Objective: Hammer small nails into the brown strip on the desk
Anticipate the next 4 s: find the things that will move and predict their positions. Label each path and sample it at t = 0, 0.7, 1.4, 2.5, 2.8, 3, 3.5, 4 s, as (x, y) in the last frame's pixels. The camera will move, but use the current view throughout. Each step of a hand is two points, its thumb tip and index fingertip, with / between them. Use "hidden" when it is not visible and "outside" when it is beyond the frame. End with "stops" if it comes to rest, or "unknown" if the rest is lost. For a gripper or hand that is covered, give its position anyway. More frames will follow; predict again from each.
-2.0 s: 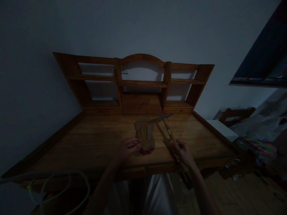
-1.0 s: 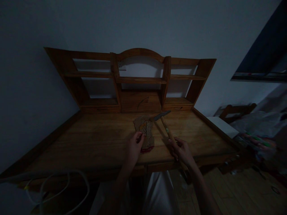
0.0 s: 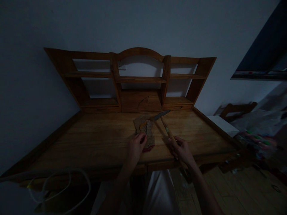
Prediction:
wooden-handled hammer: (169, 132) (163, 144) (162, 146) (160, 149) stops
right hand: (171, 139)/(171, 144) (173, 165)/(171, 154) (169, 168)/(168, 156) (168, 168)/(167, 158) stops

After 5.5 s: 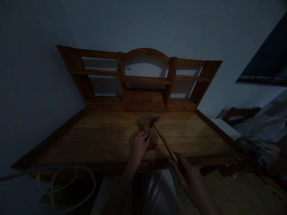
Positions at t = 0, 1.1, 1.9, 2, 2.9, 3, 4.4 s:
right hand: (173, 164)/(171, 155) (170, 161)/(169, 155) (172, 158)/(170, 156) (172, 158)/(170, 157) (173, 158)/(171, 156) (174, 159)/(172, 156) (172, 162)/(170, 159)

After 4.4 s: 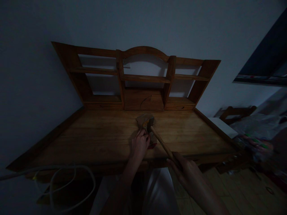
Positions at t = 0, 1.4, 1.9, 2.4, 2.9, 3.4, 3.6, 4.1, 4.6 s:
wooden-handled hammer: (163, 145) (173, 136) (177, 130) (175, 132) stops
torn brown cardboard strip: (145, 128) (145, 128) (145, 128) (145, 128) (147, 129) (147, 130) (147, 130) (148, 131) (151, 132)
left hand: (149, 136)/(150, 138) (150, 134)/(149, 134) (145, 139)/(152, 132) (144, 138)/(151, 131) (142, 131)/(140, 124) unknown
right hand: (171, 160)/(169, 158) (177, 150)/(175, 151) (180, 138)/(179, 142) (178, 139)/(177, 144) stops

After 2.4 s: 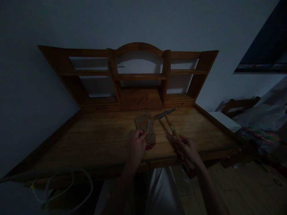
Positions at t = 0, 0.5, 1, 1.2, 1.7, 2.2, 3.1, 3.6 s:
torn brown cardboard strip: (145, 128) (145, 129) (146, 129) (146, 130) (147, 130) (150, 131) (155, 130) (155, 130)
brown and red cardboard pad: (150, 145) (150, 145) (150, 145) (150, 145) (151, 147) (156, 146) (161, 146) (161, 146)
left hand: (142, 139)/(149, 131) (139, 132)/(137, 124) unknown

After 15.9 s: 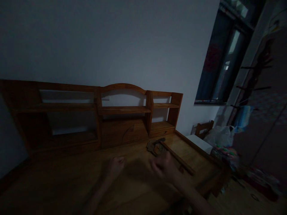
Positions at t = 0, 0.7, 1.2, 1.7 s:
right hand: (151, 160)/(156, 171) (122, 160)/(120, 160) (121, 163)/(119, 162) (119, 165)/(120, 165)

